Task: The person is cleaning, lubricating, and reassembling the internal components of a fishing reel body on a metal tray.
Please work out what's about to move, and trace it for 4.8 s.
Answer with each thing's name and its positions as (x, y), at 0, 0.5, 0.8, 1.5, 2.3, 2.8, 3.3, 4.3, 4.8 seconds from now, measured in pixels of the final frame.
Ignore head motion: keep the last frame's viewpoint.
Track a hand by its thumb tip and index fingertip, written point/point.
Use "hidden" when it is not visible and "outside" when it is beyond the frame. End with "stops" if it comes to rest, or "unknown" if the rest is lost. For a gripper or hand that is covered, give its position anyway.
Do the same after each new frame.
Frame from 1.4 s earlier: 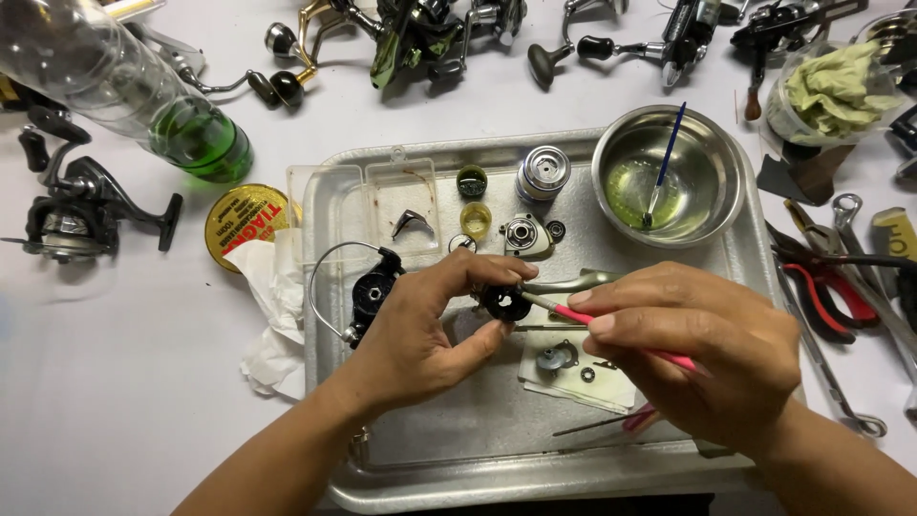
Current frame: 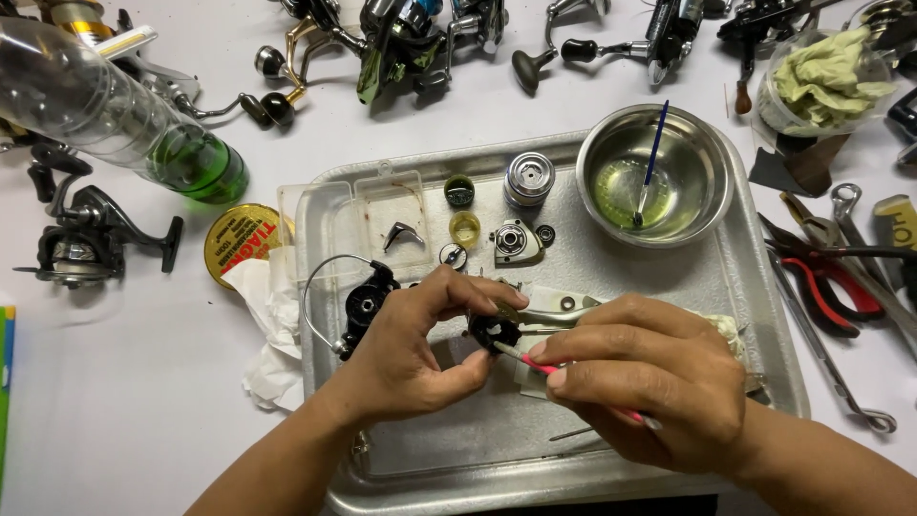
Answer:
pink-handled paintbrush: (577, 384) (583, 374) (588, 382) (649, 269) (512, 197) (509, 199) (514, 195) (565, 156) (667, 255)
right hand: (559, 390)/(555, 376) (559, 383)/(560, 366) (569, 388)/(569, 374) (626, 283)/(652, 267) (488, 207)/(487, 196) (485, 207)/(479, 197) (485, 207)/(484, 192) (562, 160)/(574, 152) (694, 240)/(692, 234)

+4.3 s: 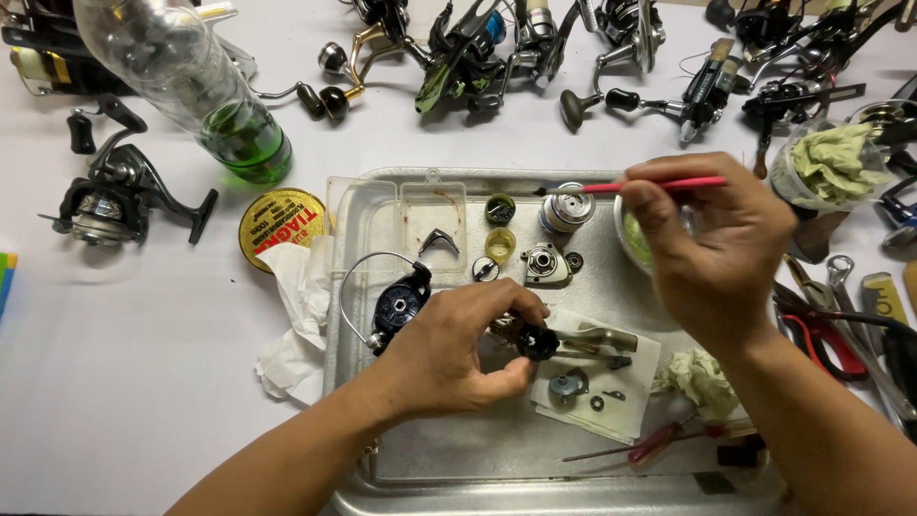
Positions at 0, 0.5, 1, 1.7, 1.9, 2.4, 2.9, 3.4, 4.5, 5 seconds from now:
black and silver open reel body: (534, 340) (536, 337) (538, 349) (539, 347) (540, 346) (541, 349) stops
pink-handled paintbrush: (630, 186) (724, 287) (703, 400) (629, 408) (632, 406) (622, 417) (637, 423) (646, 418) (631, 420) (624, 414)
left hand: (524, 361)/(538, 324) (527, 363)/(535, 318) (527, 374)/(531, 333) (536, 373)/(536, 330) (539, 373)/(537, 330) (536, 374)/(539, 334) (527, 377)/(542, 342) (537, 378)/(552, 349) (538, 374)/(550, 343) (538, 372)/(547, 339)
right hand: (630, 189)/(637, 184) (754, 276)/(746, 271) (700, 418)/(706, 385) (615, 430)/(629, 404) (612, 423)/(629, 404) (602, 438)/(616, 409) (617, 440)/(626, 408) (620, 422)/(631, 401) (606, 428)/(621, 409) (602, 424)/(612, 402)

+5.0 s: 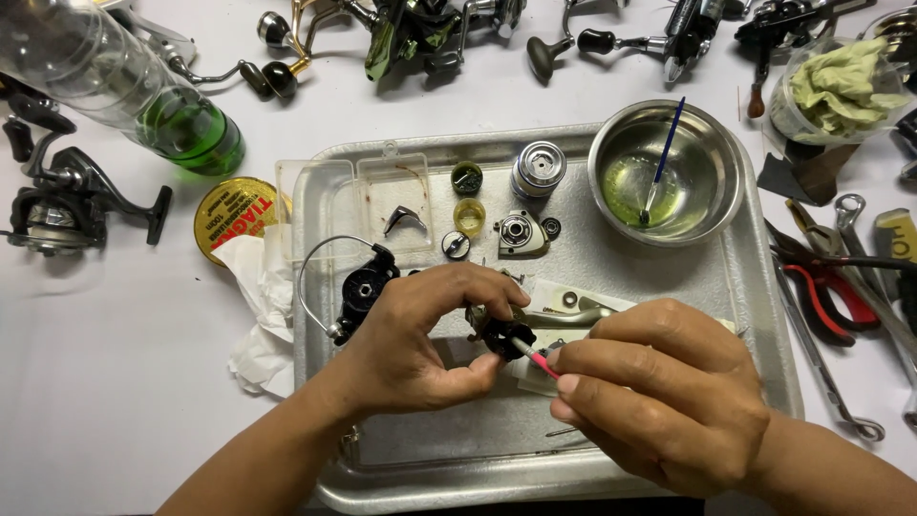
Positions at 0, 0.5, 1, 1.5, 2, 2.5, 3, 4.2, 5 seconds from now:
black and silver open reel body: (504, 334) (504, 333) (505, 331) (504, 330) (509, 336) (507, 334) (504, 308) (492, 318) (481, 300)
pink-handled paintbrush: (580, 397) (580, 398) (589, 397) (593, 400) (616, 385) (588, 386) (680, 387) (653, 256) (696, 190)
left hand: (499, 353)/(503, 319) (500, 353)/(505, 319) (499, 355)/(505, 312) (499, 356)/(504, 310) (508, 357)/(513, 327) (509, 352)/(507, 321) (502, 335)/(503, 292) (471, 294)/(467, 281) (447, 284)/(471, 257)
right hand: (557, 409)/(567, 385) (550, 404)/(560, 384) (568, 406)/(580, 381) (569, 411)/(580, 390) (591, 393)/(604, 376) (575, 400)/(584, 381) (673, 401)/(704, 380) (663, 296)/(639, 286) (695, 216)/(678, 217)

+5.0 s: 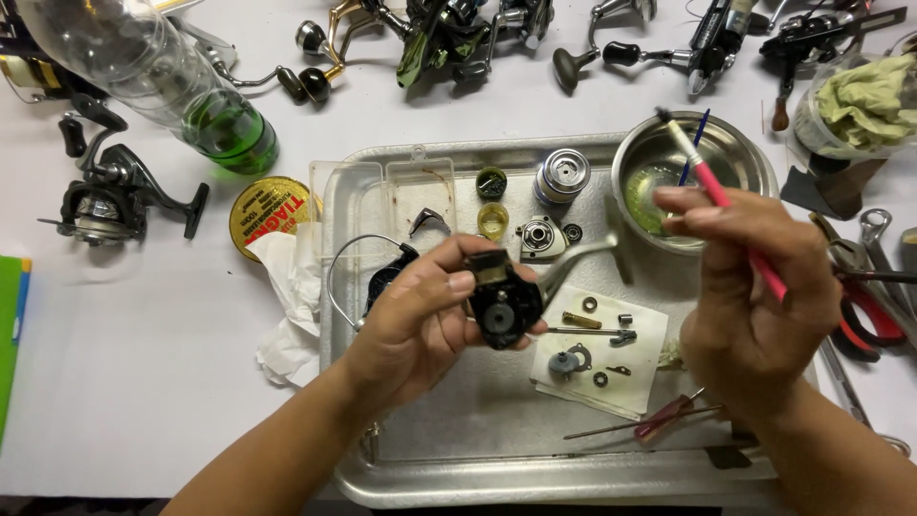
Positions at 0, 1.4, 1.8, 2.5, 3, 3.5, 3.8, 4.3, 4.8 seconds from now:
black and silver open reel body: (504, 302) (422, 241) (490, 280) (524, 314) (525, 312) (522, 308) (449, 254) (432, 249) (434, 247)
pink-handled paintbrush: (721, 201) (592, 154) (712, 265) (620, 359) (622, 365) (666, 345) (693, 249) (564, 198) (553, 195)
left hand: (473, 285)/(495, 260) (378, 250)/(385, 219) (445, 279)/(463, 248) (491, 311)/(486, 286) (493, 309)/(485, 285) (486, 303)/(482, 283) (416, 270)/(399, 243) (405, 264)/(387, 243) (404, 266)/(389, 241)
right hand: (720, 225)/(702, 226) (591, 154)/(596, 144) (759, 264)/(745, 247) (611, 375)/(612, 357) (610, 382)/(613, 361) (665, 359)/(669, 338) (686, 252)/(693, 240) (536, 206)/(526, 187) (529, 200)/(518, 187)

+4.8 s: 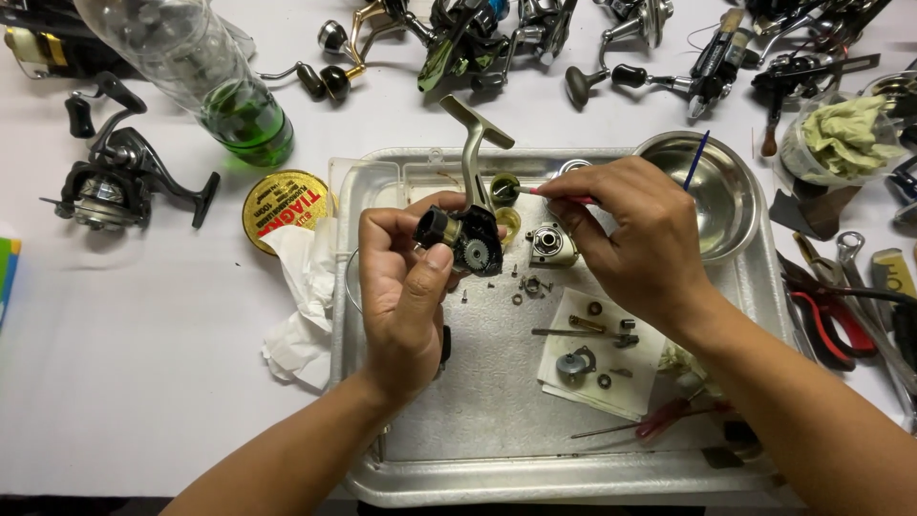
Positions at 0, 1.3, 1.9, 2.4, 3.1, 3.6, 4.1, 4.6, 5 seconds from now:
black and silver open reel body: (470, 239) (521, 275) (527, 283) (529, 285) (533, 289) stops
pink-handled paintbrush: (576, 198) (623, 342) (617, 345) (610, 348) (642, 346) (642, 357) (641, 362) (639, 360) (650, 363)
left hand: (442, 256)/(425, 232) (484, 274)/(476, 250) (492, 278)/(489, 260) (494, 281)/(490, 261) (500, 285)/(492, 264) (505, 285)/(494, 267) stops
right hand: (552, 202)/(543, 189) (643, 361)/(640, 350) (627, 364)/(621, 349) (617, 367)/(616, 352) (636, 351)/(637, 340) (633, 361)/(636, 345) (627, 372)/(628, 357) (626, 366)/(628, 355) (648, 372)/(644, 356)

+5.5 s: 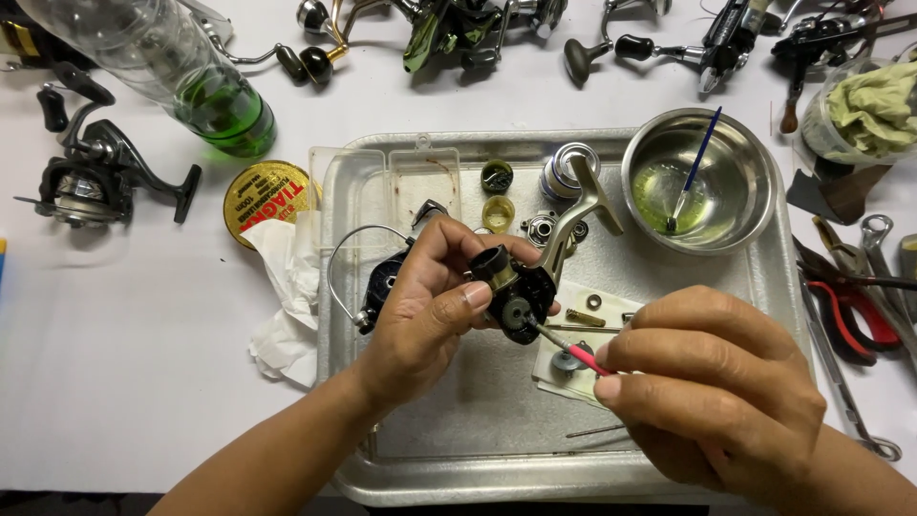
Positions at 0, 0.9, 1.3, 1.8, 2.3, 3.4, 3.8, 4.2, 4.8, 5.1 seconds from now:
black and silver open reel body: (520, 294) (454, 240) (441, 236) (435, 235) (437, 235) (438, 235) (440, 235) (443, 233) (488, 266) (489, 266)
pink-handled paintbrush: (616, 380) (704, 253) (591, 205) (557, 192) (562, 190) (557, 207) (559, 208) (596, 164) (587, 313) (580, 325)
left hand: (485, 292)/(477, 267) (422, 254)/(410, 229) (413, 251)/(397, 229) (409, 249)/(389, 229) (411, 248)/(392, 228) (413, 248)/(393, 228) (415, 248)/(396, 226) (416, 249)/(398, 227) (450, 265)/(448, 241) (453, 266)/(449, 242)
right hand: (616, 399)/(609, 381) (716, 248)/(721, 249) (575, 208)/(569, 196) (533, 204)/(526, 191) (543, 196)/(538, 184) (528, 207)/(522, 192) (530, 210)/(527, 197) (603, 166)/(602, 161) (579, 313)/(573, 313) (580, 341)/(576, 332)

